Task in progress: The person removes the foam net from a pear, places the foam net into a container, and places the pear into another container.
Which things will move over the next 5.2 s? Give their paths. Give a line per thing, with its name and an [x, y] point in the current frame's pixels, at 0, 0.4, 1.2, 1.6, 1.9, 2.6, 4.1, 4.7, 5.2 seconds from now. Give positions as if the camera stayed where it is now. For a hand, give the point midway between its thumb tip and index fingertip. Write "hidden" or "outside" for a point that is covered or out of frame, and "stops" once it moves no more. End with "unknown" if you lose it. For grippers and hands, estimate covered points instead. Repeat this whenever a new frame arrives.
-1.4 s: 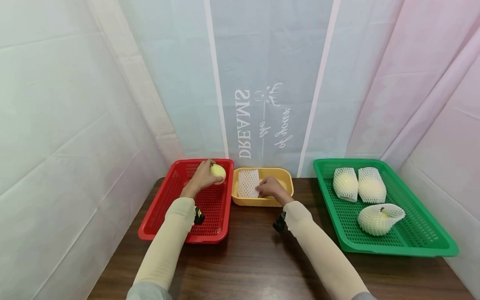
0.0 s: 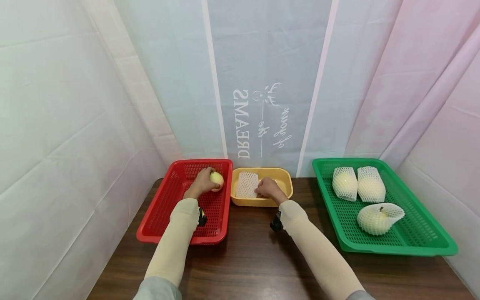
left hand: [221, 180] [219, 180] [218, 180] [217, 175] [218, 171] [229, 167] [255, 173] [273, 182] [287, 187]
right hand: [261, 194] [260, 194] [264, 192] [265, 189] [266, 185] [262, 180] [275, 179] [284, 178] [296, 179]

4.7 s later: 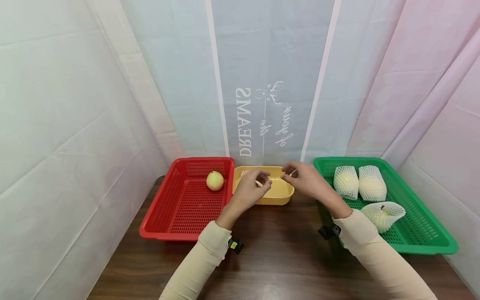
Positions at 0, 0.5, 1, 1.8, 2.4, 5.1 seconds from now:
left hand: [274, 180] [289, 185] [303, 191] [318, 198] [327, 200] [340, 207]
right hand: [286, 176] [298, 177] [311, 181] [329, 182] [341, 182] [378, 211]

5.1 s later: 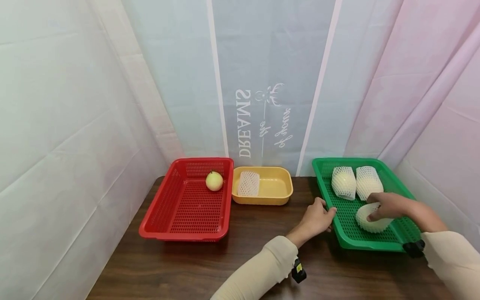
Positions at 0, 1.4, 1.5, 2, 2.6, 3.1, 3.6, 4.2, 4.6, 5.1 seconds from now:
pear in white foam net: [373, 217] [370, 218] [370, 218] [370, 219] [370, 219] [368, 214] [365, 208] [361, 203] [358, 201] [352, 198]
right hand: [375, 212] [371, 217] [371, 217] [371, 218] [372, 217] [371, 213] [366, 209] [363, 203] [360, 201] [355, 198]

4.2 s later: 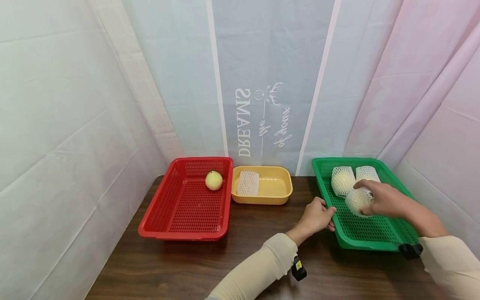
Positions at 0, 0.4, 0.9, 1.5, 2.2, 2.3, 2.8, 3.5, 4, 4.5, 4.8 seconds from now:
pear in white foam net: [360, 202] [357, 200] [351, 197] [340, 191] [325, 188] [324, 187] [314, 188] [302, 187] [299, 188] [292, 188] [289, 188]
left hand: [338, 208] [338, 208] [338, 208] [331, 204] [320, 196] [319, 195] [316, 191] [309, 188] [305, 190] [296, 190] [292, 191]
right hand: [363, 202] [360, 200] [354, 197] [343, 192] [327, 189] [326, 189] [316, 188] [304, 188] [300, 188] [295, 185] [294, 185]

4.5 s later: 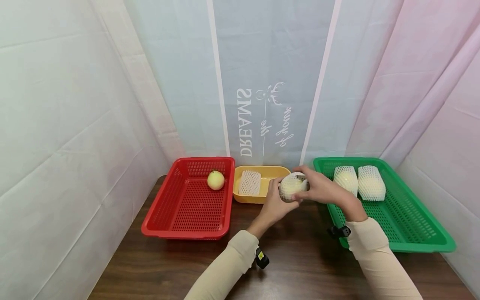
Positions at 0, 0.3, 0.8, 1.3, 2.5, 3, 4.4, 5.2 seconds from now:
pear in white foam net: [293, 187] [290, 187] [284, 186] [279, 189] [272, 201] [270, 208] [270, 218] [271, 218]
left hand: [298, 190] [293, 190] [287, 190] [283, 192] [276, 204] [275, 211] [274, 222] [275, 220]
right hand: [296, 185] [295, 184] [294, 184] [287, 190] [283, 204] [280, 210] [278, 222] [276, 222]

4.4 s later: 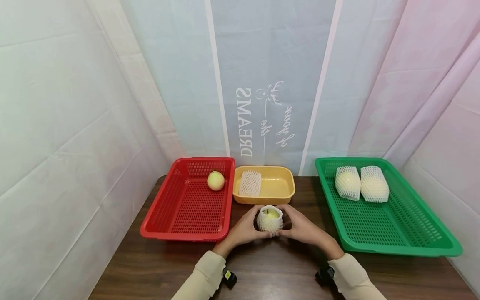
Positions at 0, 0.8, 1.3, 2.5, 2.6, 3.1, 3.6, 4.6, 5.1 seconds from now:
left hand: [274, 223] [276, 222] [278, 215] [282, 215] [282, 216] [280, 220] [280, 224] [280, 225] [276, 224]

